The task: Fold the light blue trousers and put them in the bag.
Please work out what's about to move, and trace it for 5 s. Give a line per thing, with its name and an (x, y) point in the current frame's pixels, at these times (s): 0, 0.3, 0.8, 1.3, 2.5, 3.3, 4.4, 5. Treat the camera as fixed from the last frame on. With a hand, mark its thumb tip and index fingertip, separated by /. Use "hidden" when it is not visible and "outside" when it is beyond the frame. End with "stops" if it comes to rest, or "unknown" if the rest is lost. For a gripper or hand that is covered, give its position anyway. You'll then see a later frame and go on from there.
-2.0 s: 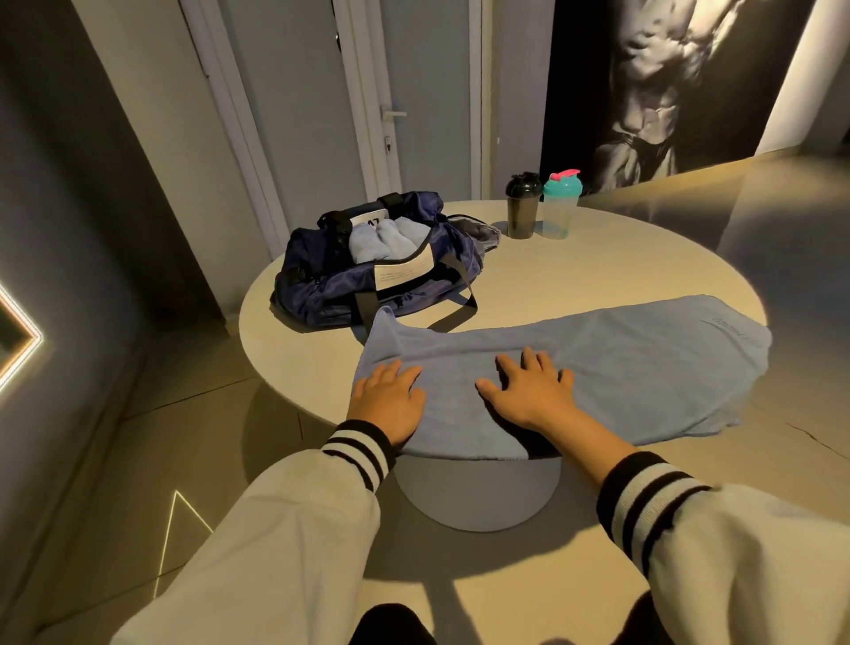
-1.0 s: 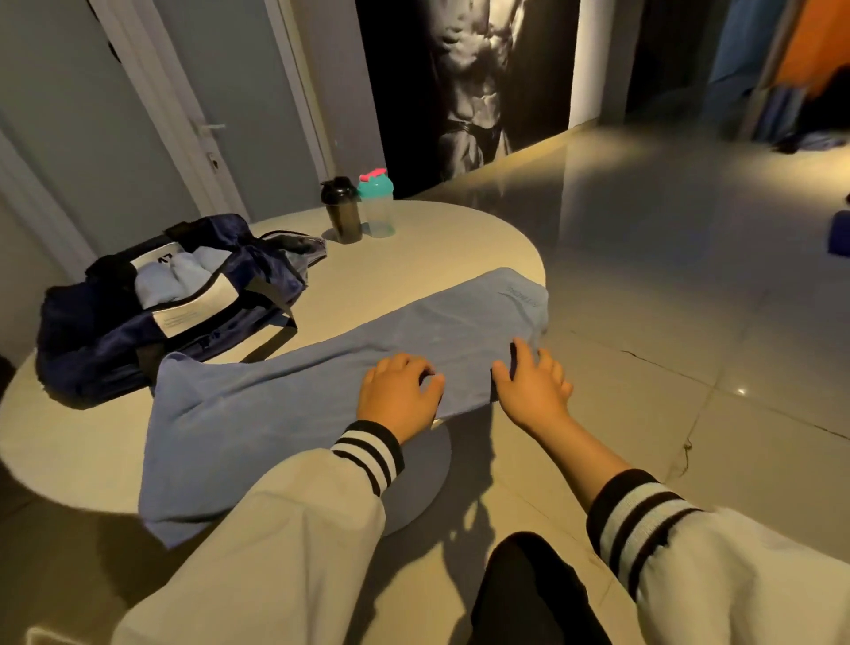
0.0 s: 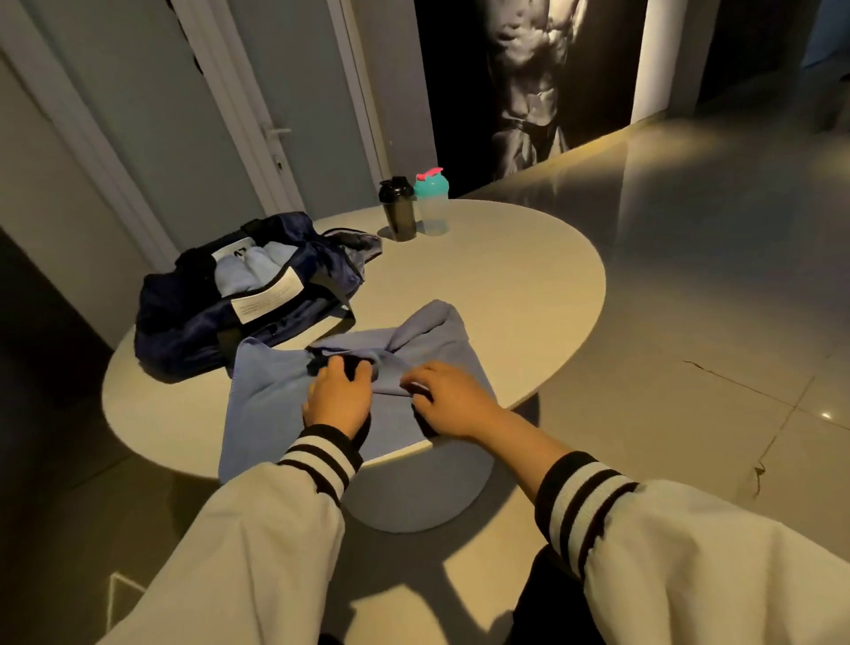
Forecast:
light blue towel-like cloth: (372, 383) (389, 371) (418, 356) (421, 363) (412, 367) (410, 368) (399, 377) (392, 375)
left hand: (362, 364)/(349, 364) (405, 381)/(391, 362) (392, 385)/(381, 363) (353, 387)/(343, 362) (353, 400)/(355, 376) (345, 408)/(345, 380) (320, 407)/(334, 388) (297, 425)/(306, 409)
right hand: (414, 392)/(402, 383) (462, 372)/(445, 355) (395, 386)/(393, 376) (396, 380)/(394, 368) (373, 392)/(371, 377) (365, 406)/(359, 403) (379, 416)/(367, 403) (353, 430)/(349, 401)

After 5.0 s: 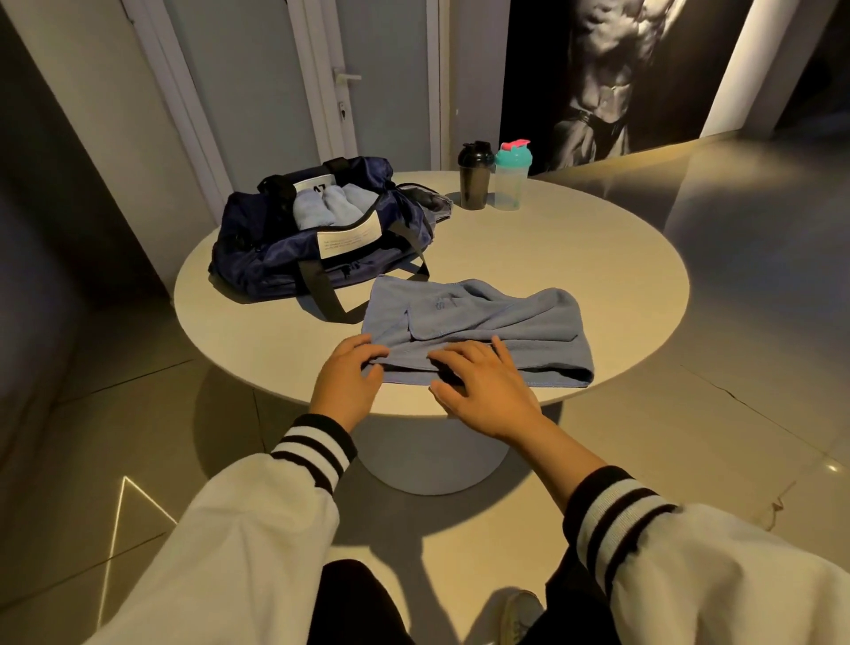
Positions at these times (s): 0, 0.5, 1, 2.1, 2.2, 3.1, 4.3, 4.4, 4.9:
light blue towel-like cloth: (477, 332) (470, 337) (469, 336) (483, 339) (484, 340) (505, 352) stops
left hand: (375, 363)/(383, 350) (357, 371)/(364, 366) (410, 380)/(423, 360) (517, 373)/(529, 370) (517, 374)/(530, 371) (468, 357)/(464, 332) (502, 275)/(507, 273) (490, 268)/(492, 261) (496, 294)/(494, 279)
right hand: (435, 377)/(431, 350) (443, 374)/(427, 361) (452, 381)/(433, 369) (592, 380)/(571, 368) (582, 378)/(568, 367) (566, 359)/(560, 347) (538, 305)/(532, 295) (530, 306)/(528, 295) (519, 308)/(524, 292)

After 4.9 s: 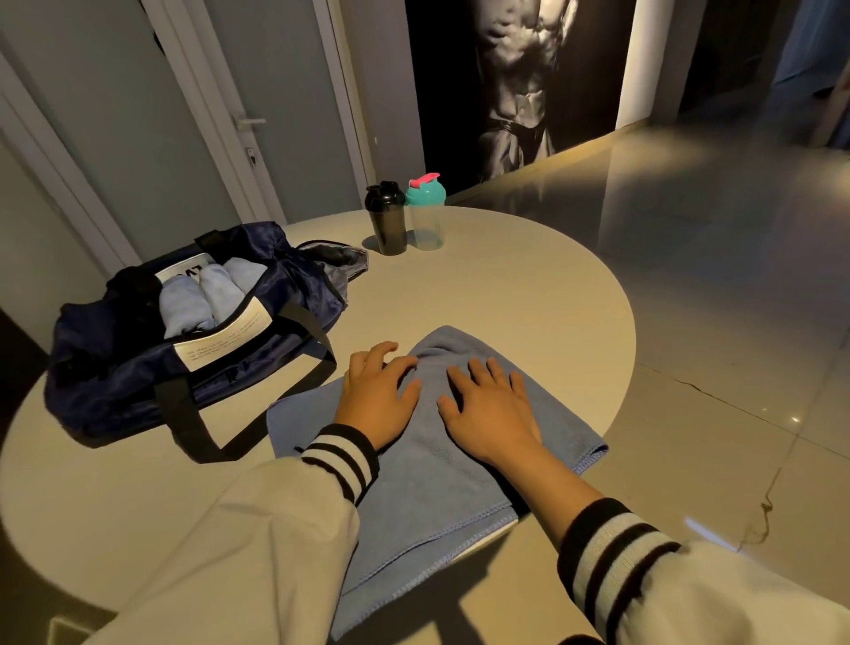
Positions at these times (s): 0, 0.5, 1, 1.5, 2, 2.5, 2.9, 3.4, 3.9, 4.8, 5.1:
light blue towel-like cloth: (432, 452) (433, 440) (417, 450) (413, 457) (412, 461) (415, 456) (415, 452) (418, 452) (417, 453) (415, 454) (407, 457)
left hand: (415, 379)/(412, 356) (339, 459)/(333, 422) (297, 465)/(287, 437) (301, 500)/(308, 472) (280, 513)/(294, 477) (297, 521)/(314, 475) (307, 502)/(307, 453) (313, 468)/(303, 424) (289, 463)/(271, 417) (251, 446)/(269, 419) (249, 439)/(267, 416)
right hand: (445, 393)/(451, 365) (397, 459)/(391, 433) (333, 549)/(329, 518) (322, 551)/(329, 550) (311, 553)/(320, 557) (332, 506)/(322, 491) (345, 450)/(335, 437) (351, 414)/(347, 412) (330, 411)/(325, 397) (280, 466)/(281, 451) (275, 464)/(268, 467)

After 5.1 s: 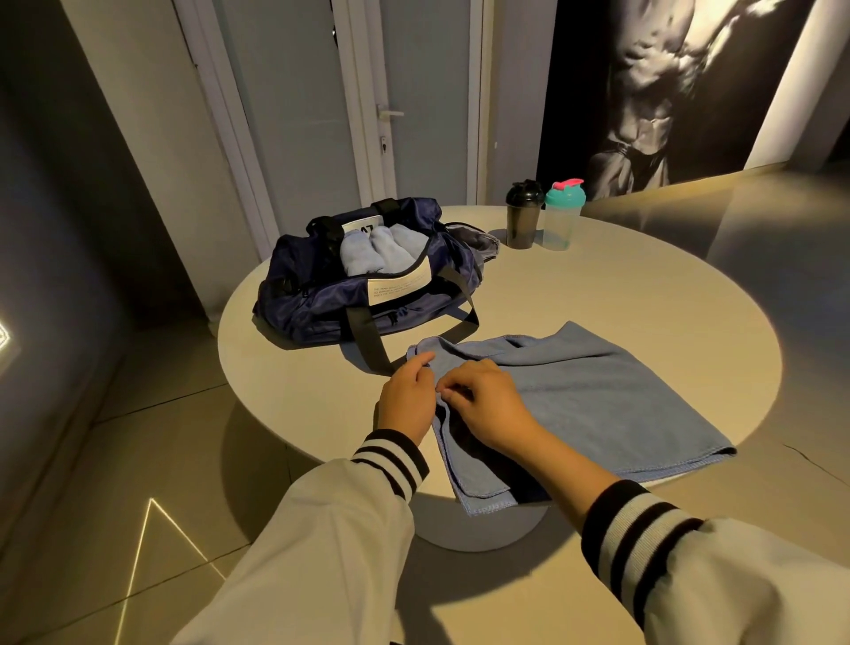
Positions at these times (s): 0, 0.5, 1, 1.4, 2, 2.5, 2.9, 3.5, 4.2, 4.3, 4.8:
left hand: (422, 364)/(432, 351) (429, 379)/(433, 361) (424, 374)/(420, 351) (431, 373)/(422, 349) (428, 377)/(415, 356) (437, 408)/(436, 388) (458, 461)/(464, 444) (452, 457)/(464, 435) (503, 461)/(503, 434) (510, 471)/(502, 433) (523, 458)/(528, 440)
right hand: (444, 387)/(436, 389) (464, 383)/(455, 376) (489, 366)/(487, 357) (479, 358)/(467, 352) (436, 372)/(440, 347) (483, 434)/(477, 422) (488, 483)/(486, 481) (488, 490)/(482, 486) (533, 459)/(511, 443) (561, 449)/(546, 430) (602, 464)/(591, 454)

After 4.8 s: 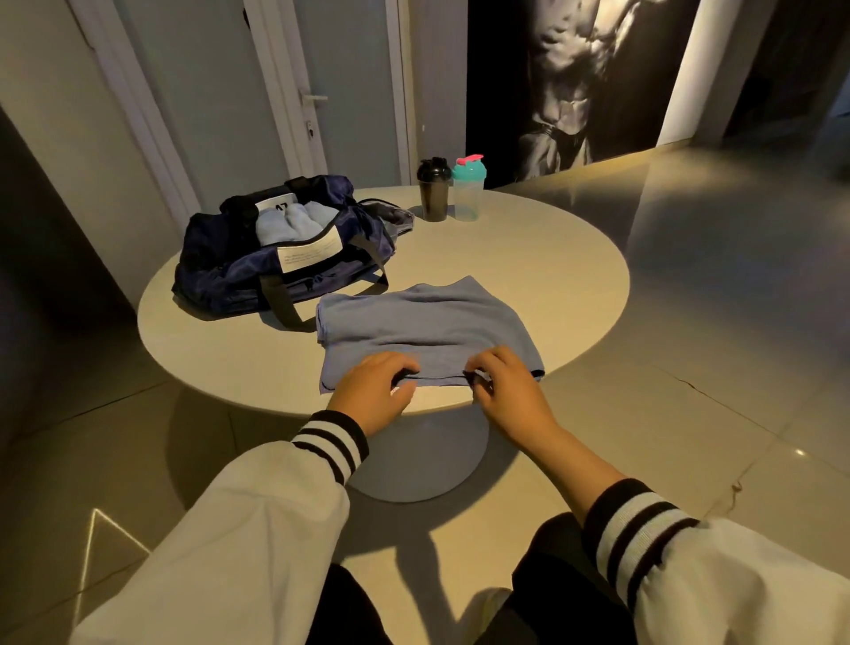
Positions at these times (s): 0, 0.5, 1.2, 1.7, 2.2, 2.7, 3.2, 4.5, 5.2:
light blue towel-like cloth: (425, 335) (425, 341) (421, 346) (423, 348) (448, 336) (445, 330) (445, 330) (400, 327) (396, 332)
left hand: (412, 383)/(418, 370) (398, 382)/(402, 388) (412, 401)/(414, 404) (412, 307)/(409, 289) (443, 296)/(439, 283) (413, 288)/(404, 278) (448, 327)/(443, 313) (353, 364)/(361, 346) (362, 377)/(358, 353)
right hand: (474, 380)/(467, 374) (482, 377)/(480, 376) (507, 367)/(512, 364) (448, 295)/(451, 290) (455, 289)/(455, 279) (445, 293)/(447, 289) (493, 331)/(490, 321) (395, 367)/(384, 357) (405, 372)/(409, 363)

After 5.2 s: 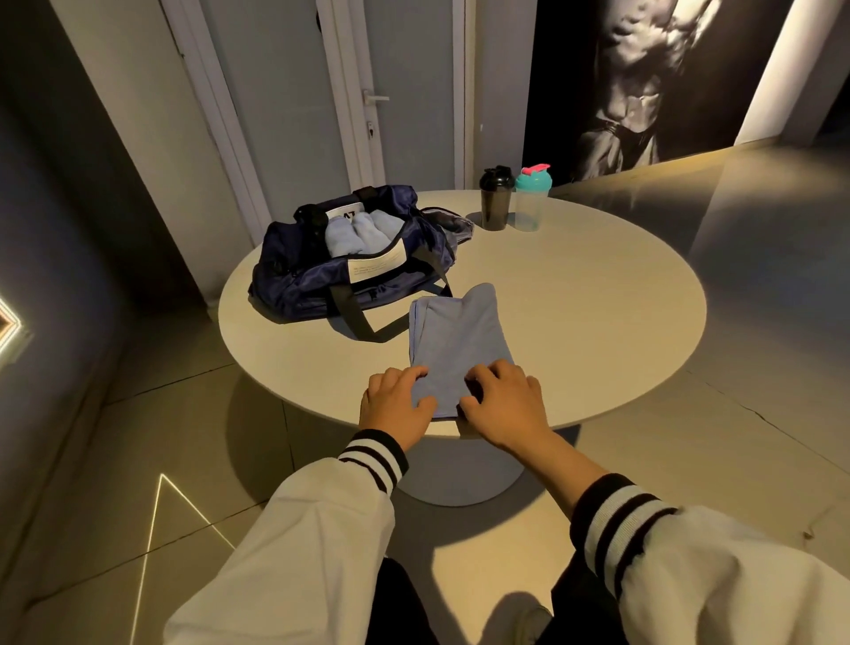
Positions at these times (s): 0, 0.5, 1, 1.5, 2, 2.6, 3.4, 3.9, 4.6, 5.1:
left hand: (425, 393)/(421, 368) (436, 328)/(440, 314) (436, 322)/(428, 300) (446, 349)/(447, 333) (458, 382)/(469, 368) (470, 442)/(469, 408) (431, 338)/(432, 349) (429, 336)/(426, 321) (424, 339)/(429, 325) (452, 345)/(444, 330)
right hand: (467, 393)/(471, 383) (465, 342)/(468, 327) (462, 344)/(470, 322) (469, 352)/(468, 353) (497, 379)/(492, 374) (502, 414)/(498, 398) (509, 355)/(500, 340) (495, 325)/(498, 302) (498, 339)/(498, 327) (478, 349)/(476, 344)

